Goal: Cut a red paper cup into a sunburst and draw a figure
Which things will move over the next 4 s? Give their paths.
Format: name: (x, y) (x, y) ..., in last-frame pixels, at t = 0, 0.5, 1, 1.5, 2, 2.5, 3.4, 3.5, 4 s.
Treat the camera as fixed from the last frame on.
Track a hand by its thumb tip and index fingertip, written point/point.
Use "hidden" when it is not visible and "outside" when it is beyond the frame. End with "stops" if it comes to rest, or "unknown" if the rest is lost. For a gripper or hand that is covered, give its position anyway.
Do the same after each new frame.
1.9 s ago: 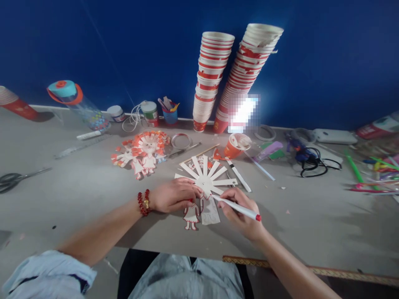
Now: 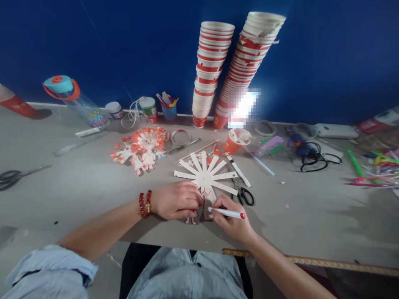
left hand: (196, 216)/(196, 216) (196, 217)/(195, 216) (196, 216)/(196, 216) (196, 216)/(196, 216) (195, 216)/(196, 216) (196, 216)/(196, 215) (198, 233)/(198, 228) stops
right hand: (216, 209)/(217, 215) (217, 209)/(218, 215) (219, 210)/(220, 215) (219, 211)/(221, 217) (220, 212)/(221, 218) stops

